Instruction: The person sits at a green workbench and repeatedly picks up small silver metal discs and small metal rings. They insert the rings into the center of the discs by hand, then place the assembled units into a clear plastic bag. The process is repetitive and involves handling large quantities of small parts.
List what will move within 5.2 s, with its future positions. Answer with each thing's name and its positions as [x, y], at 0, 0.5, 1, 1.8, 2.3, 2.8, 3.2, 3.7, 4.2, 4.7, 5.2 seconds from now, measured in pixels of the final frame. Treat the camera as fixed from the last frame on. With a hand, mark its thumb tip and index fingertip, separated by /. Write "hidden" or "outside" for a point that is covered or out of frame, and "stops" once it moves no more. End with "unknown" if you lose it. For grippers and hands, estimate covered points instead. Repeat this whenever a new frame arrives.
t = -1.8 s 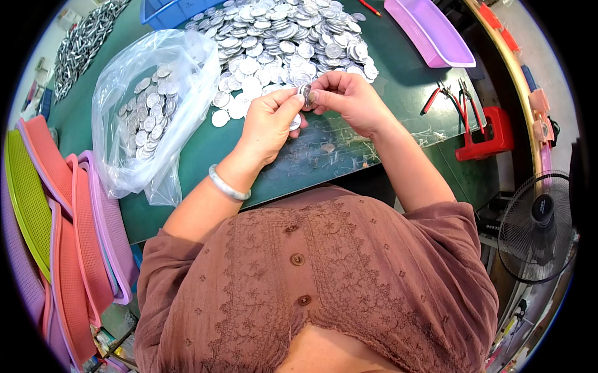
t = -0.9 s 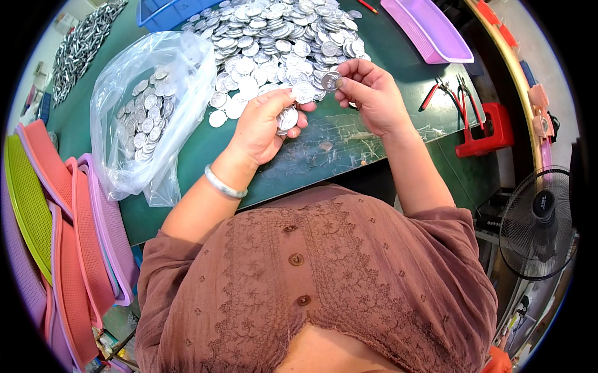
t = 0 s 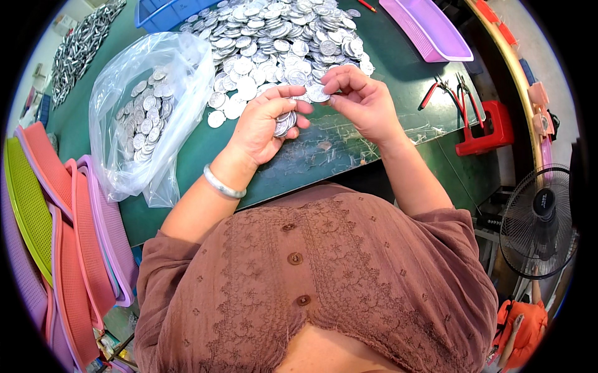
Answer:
silver metal disc: [317, 92] [308, 95] [298, 104] [293, 113] [294, 117] [311, 102] [310, 99] [311, 97] [311, 99] [312, 101] [314, 104]
left hand: [292, 93]/[299, 97] [298, 98]/[301, 97] [287, 85]/[310, 95] [277, 80]/[318, 106] [275, 81]/[309, 117] [299, 98]/[304, 102] [298, 100]/[304, 100] [298, 98]/[304, 96] [303, 101]/[309, 93] [304, 102]/[311, 95] [303, 103]/[311, 102]
right hand: [331, 100]/[328, 92] [326, 99]/[319, 90] [310, 113]/[305, 111] [320, 106]/[318, 96] [304, 123]/[304, 109] [323, 100]/[321, 98] [325, 100]/[319, 94] [325, 103]/[324, 99] [325, 107]/[328, 101] stops

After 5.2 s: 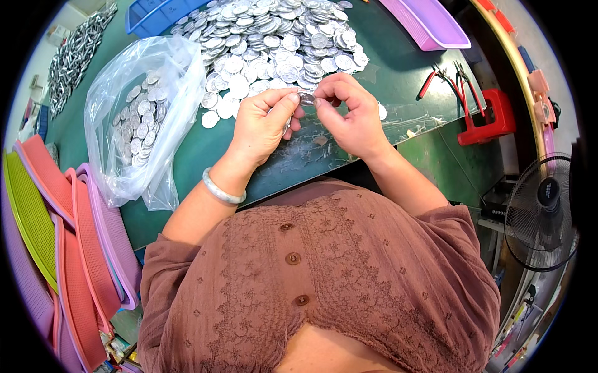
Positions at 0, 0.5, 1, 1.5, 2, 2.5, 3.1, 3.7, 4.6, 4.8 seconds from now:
handful of silver discs: [286, 127] [286, 131] [278, 122] [280, 125] [296, 135] [287, 126] [288, 128] [288, 129] [293, 134] [293, 133]
silver metal disc: [306, 99] [311, 106] [369, 100] hidden hidden hidden hidden hidden hidden hidden
silver metal disc: [350, 90] [350, 90] [350, 90] [349, 91] [321, 115] [308, 97] [311, 97] [312, 105] stops
left hand: [295, 98]/[304, 96] [299, 100]/[305, 110] [286, 99]/[300, 98] [292, 109]/[302, 98] [309, 111]/[315, 109] [295, 99]/[302, 101] [295, 102]/[303, 102] [301, 104]/[305, 103] [307, 108]/[310, 106] [308, 111]/[311, 108]
right hand: [320, 102]/[321, 99] [324, 102]/[320, 105] [381, 101]/[378, 101] [353, 98]/[357, 89] [329, 108]/[325, 109] [324, 99]/[318, 98] [326, 97]/[319, 97] [326, 105]/[323, 105] [326, 111]/[328, 108] [326, 112]/[326, 109]

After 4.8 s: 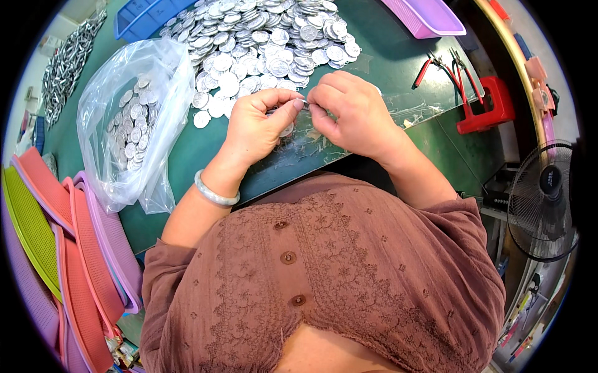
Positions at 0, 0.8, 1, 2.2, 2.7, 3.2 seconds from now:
handful of silver discs: [286, 129] [276, 120] [276, 125] [271, 121] stops
silver metal disc: [305, 103] [363, 89] [373, 89] hidden hidden hidden
left hand: [299, 105]/[303, 102] [286, 94]/[296, 97] [291, 101]/[298, 95] [284, 97]/[293, 95] [282, 97]/[289, 93] [283, 97]/[289, 92]
right hand: [318, 105]/[318, 102] [375, 89]/[376, 90] [380, 79]/[382, 75] [335, 84]/[327, 74] [314, 112]/[308, 87] [313, 109]/[307, 90]

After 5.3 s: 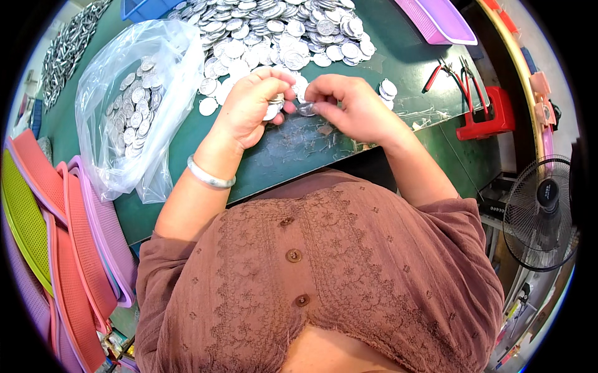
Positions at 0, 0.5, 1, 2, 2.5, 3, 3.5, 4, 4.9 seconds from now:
handful of silver discs: [273, 108] [279, 117] [267, 105] [281, 104] [279, 102] [271, 101] [288, 115] [281, 108] [279, 105]
silver metal disc: [306, 109] [309, 98] [290, 87] hidden hidden hidden hidden hidden hidden
silver metal disc: hidden hidden [305, 95] [312, 78] [299, 80] hidden hidden hidden hidden
silver metal disc: hidden hidden hidden [316, 95] [316, 95] [318, 91] [315, 96] [303, 78] [288, 91]
left hand: [285, 83]/[292, 81] [298, 90]/[299, 92] [277, 78]/[282, 75] [293, 81]/[296, 79] [287, 75]/[290, 77] [279, 76]/[284, 70] [304, 92]/[305, 93] [292, 82]/[293, 81] [288, 78]/[290, 82]
right hand: [318, 109]/[311, 98] [320, 96]/[317, 81] [313, 103]/[311, 87] [326, 79]/[321, 74] [325, 78]/[321, 77] [325, 103]/[327, 90] [317, 83]/[312, 85] [323, 85]/[316, 83] [331, 89]/[330, 78]

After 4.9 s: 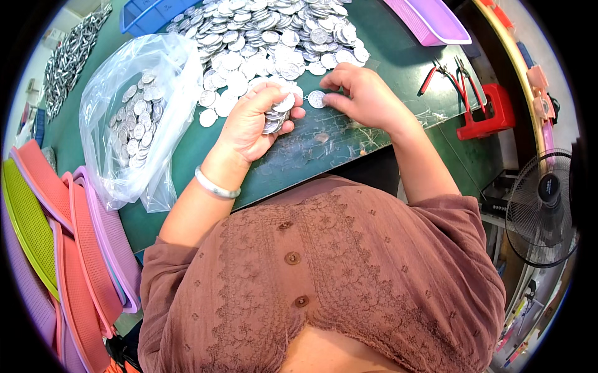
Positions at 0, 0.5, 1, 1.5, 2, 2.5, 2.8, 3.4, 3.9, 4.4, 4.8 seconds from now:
handful of silver discs: [277, 115] [278, 116] [281, 119] [279, 118] [281, 117] [264, 103] [168, 94] [123, 125] hidden hidden hidden
silver metal disc: [318, 99] [317, 97] [307, 95] [306, 93] [323, 90] [383, 96] hidden hidden hidden hidden hidden
left hand: [284, 88]/[286, 92] [287, 95]/[291, 90] [294, 95]/[295, 94] [292, 93]/[294, 90] [290, 94]/[296, 89] [268, 88]/[277, 76] [172, 75]/[176, 58] [121, 109]/[121, 96] [121, 108]/[114, 96] [263, 114]/[263, 107] [252, 97]/[257, 92]
right hand: [327, 96]/[326, 86] [326, 92]/[323, 95] [319, 91]/[312, 94] [320, 98]/[317, 90] [340, 94]/[338, 88] [392, 96]/[396, 95] [357, 102]/[360, 99] [327, 116]/[327, 112] [328, 115]/[327, 111] [316, 110]/[318, 99] [298, 100]/[305, 83]

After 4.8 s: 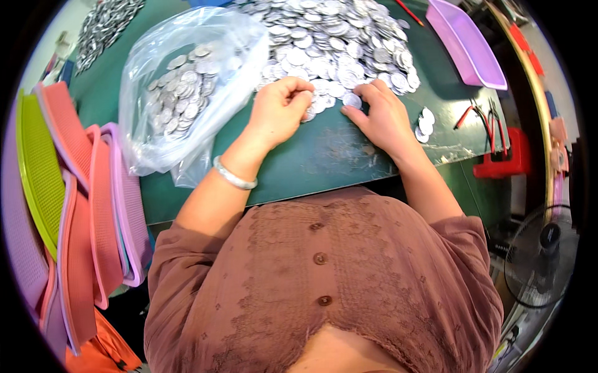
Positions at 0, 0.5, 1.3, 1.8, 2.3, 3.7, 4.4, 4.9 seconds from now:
silver metal disc: [352, 101] [338, 110] [320, 103] [308, 121] [309, 120] [309, 113] [302, 115] [307, 120]
silver metal disc: hidden hidden [346, 90] [333, 99] [332, 100] hidden hidden hidden
silver metal disc: hidden hidden hidden hidden [346, 97] [323, 95] hidden hidden
silver metal disc: hidden hidden hidden hidden hidden [347, 78] [347, 93] [343, 95]
left hand: [309, 97]/[314, 92] [329, 108]/[337, 105] [319, 105]/[322, 97] [322, 100]/[323, 100] [321, 99]/[322, 99] [311, 93]/[325, 93] [311, 96]/[316, 95] [319, 101]/[325, 99]
right hand: [350, 110]/[359, 95] [347, 111]/[343, 101] [356, 91]/[356, 81] [345, 96]/[336, 94] [348, 103]/[356, 93] [358, 82]/[354, 70] [354, 105]/[357, 94] [352, 92]/[348, 97]

